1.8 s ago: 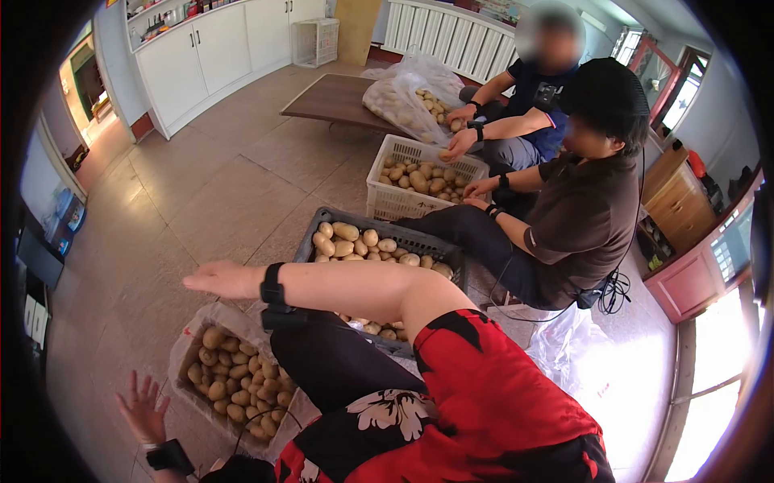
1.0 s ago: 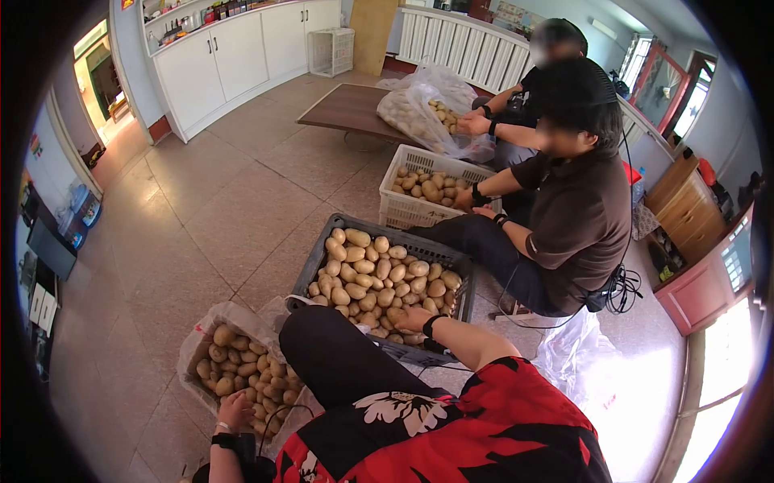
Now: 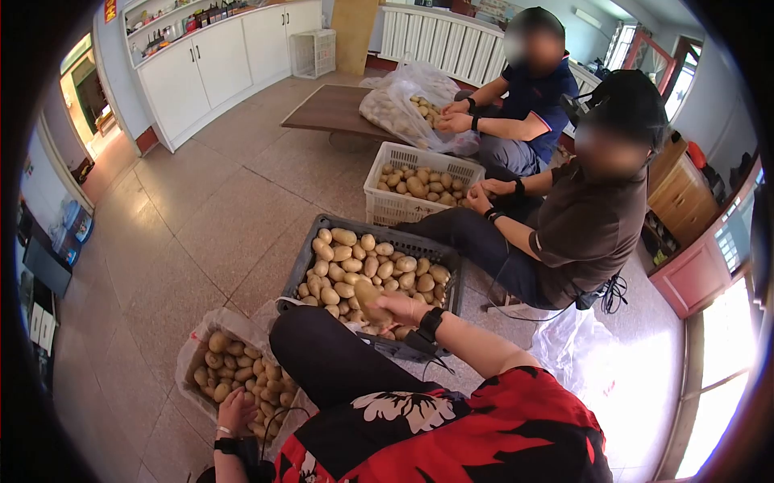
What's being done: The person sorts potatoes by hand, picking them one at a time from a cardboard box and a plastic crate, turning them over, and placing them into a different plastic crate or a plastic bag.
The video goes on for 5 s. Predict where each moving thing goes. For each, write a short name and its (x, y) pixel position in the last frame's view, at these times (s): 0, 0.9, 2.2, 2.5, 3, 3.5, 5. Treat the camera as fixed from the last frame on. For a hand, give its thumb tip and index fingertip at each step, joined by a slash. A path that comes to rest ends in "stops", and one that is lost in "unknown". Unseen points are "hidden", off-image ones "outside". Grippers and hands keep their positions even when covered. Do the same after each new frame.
large long potato: (370, 299) (234, 399) hidden hidden (274, 423) (267, 423) (217, 391)
left hand: (239, 394)/(242, 389) (210, 388)/(227, 379) (249, 393)/(268, 390) (274, 411)/(265, 393) (263, 399)/(277, 397) (263, 407)/(258, 421) (238, 405)/(219, 395)
right hand: (369, 306)/(367, 304) (228, 406)/(237, 403) (269, 414)/(258, 403) (270, 417)/(266, 410) (266, 416)/(256, 397) (283, 428)/(282, 415) (266, 422)/(264, 415)

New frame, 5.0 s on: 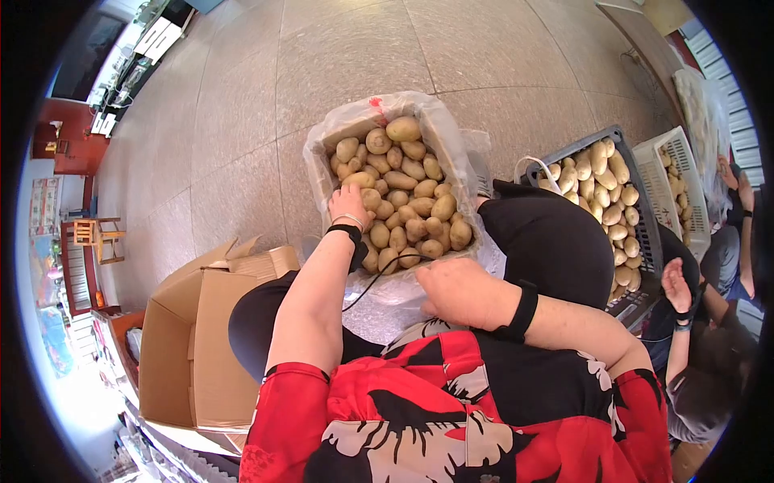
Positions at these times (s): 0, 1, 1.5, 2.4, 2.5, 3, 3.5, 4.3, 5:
large long potato: (358, 182) (359, 179) (359, 186) (358, 201) stops
left hand: (371, 214)/(356, 189) (369, 212)/(360, 183) (378, 213)/(360, 184) (359, 244)/(356, 223) (355, 246)/(352, 225) (423, 276)/(422, 256) (428, 292)/(426, 285) (435, 283)/(431, 275) (416, 274)/(415, 259)
right hand: (431, 302)/(436, 289) (431, 305)/(435, 288) (434, 303)/(434, 296) (425, 293)/(424, 282) (430, 293)/(427, 284) (455, 313)/(453, 284) (633, 273)/(637, 261) (587, 303)/(592, 293) (577, 297)/(578, 289)

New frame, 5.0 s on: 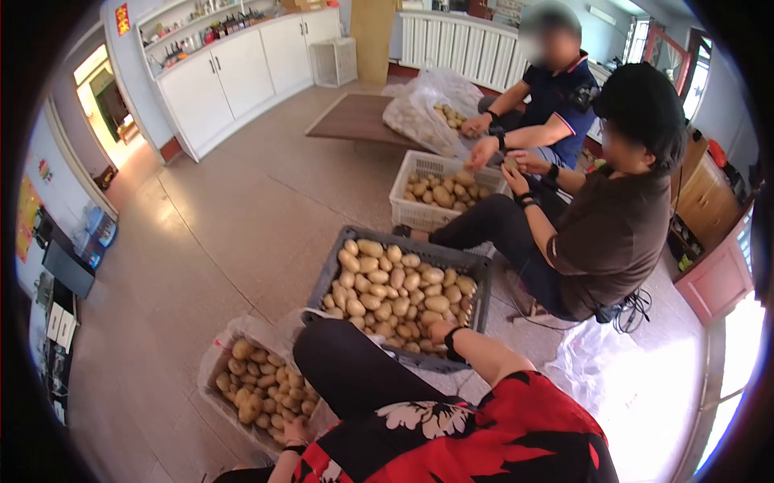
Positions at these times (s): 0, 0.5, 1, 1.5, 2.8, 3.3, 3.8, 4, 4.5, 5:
oval potato: hidden hidden hidden hidden hidden hidden hidden (415, 316) (249, 377) (263, 415)
left hand: (312, 428)/(306, 420) (307, 425)/(306, 425) (306, 425)/(300, 422) (261, 390)/(281, 388) (304, 417)/(292, 404) (310, 421)/(302, 412) (300, 406)/(297, 401) (298, 392)/(295, 386) (236, 374)/(254, 361) (256, 413)/(253, 416)
right hand: (434, 344)/(431, 339) (428, 338)/(422, 336) (280, 327)/(269, 309) (275, 401)/(268, 396) (422, 354)/(432, 344) (420, 349)/(430, 349) (434, 345)/(439, 347) (413, 313)/(414, 324) (248, 378)/(259, 374) (273, 399)/(275, 386)

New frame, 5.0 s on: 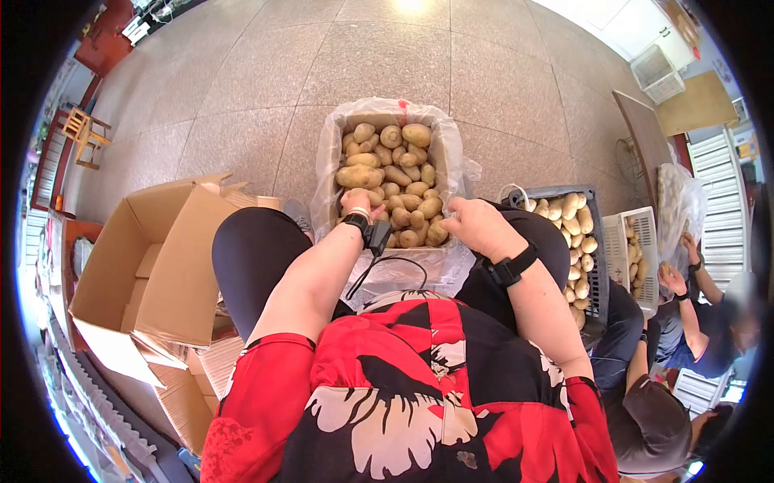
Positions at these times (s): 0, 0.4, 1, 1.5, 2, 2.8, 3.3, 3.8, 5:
oval potato: hidden hidden hidden hidden (547, 308) (487, 141) (425, 188) hidden hidden
left hand: (365, 191)/(354, 188) (363, 196)/(348, 191) (375, 220)/(376, 194) (365, 216)/(362, 191) (375, 213)/(375, 194) (362, 204)/(351, 193) (351, 208)/(347, 205) (420, 186)/(431, 200) (404, 202)/(403, 202)
right hand: (448, 223)/(459, 215) (472, 204)/(472, 191) (548, 306)/(555, 307) (559, 306)/(571, 302) (557, 301)/(568, 296) (498, 131)/(490, 129) (420, 198)/(427, 190) (425, 211)/(429, 196) (526, 179)/(527, 160)

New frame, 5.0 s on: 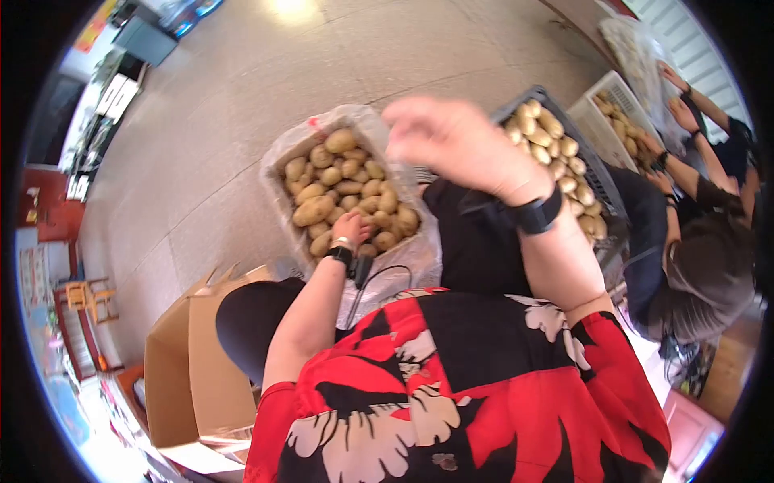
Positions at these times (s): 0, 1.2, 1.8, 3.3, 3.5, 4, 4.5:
oval potato: hidden (554, 217) (391, 210) (368, 226) (368, 226) hidden hidden
left hand: (359, 212)/(361, 211) (380, 217)/(375, 209) (383, 172)/(418, 179) (378, 239)/(368, 221) (380, 241)/(372, 225) (378, 220)/(373, 215) (374, 164)/(412, 164)
right hand: (404, 155)/(400, 129) (548, 221)/(556, 213) (411, 221)/(398, 189) (542, 240)/(548, 231) (538, 251)/(544, 238) (550, 222)/(554, 215) (398, 191)/(389, 159)

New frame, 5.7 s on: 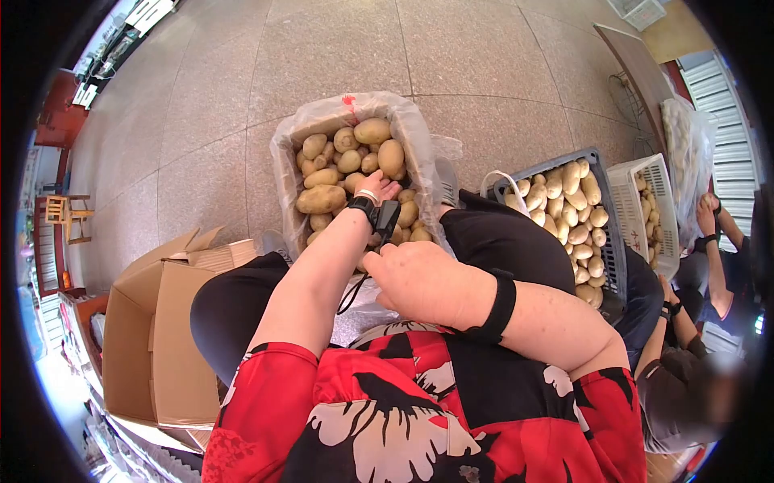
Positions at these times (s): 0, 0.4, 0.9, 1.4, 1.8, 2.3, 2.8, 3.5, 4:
left hand: (379, 169)/(383, 174) (387, 183)/(382, 176) (391, 206)/(387, 186) (389, 249)/(391, 226) (402, 261)/(411, 243) (413, 275)/(424, 260) (411, 266)/(413, 244) (411, 271)/(411, 244) (449, 229)/(449, 211)
right hand: (390, 290)/(387, 273) (396, 282)/(394, 255) (564, 232)/(574, 224) (543, 281)/(556, 270) (545, 274)/(560, 272) (555, 291)/(563, 289) (558, 317)/(569, 314) (549, 297)/(556, 293) (611, 245)/(608, 231)

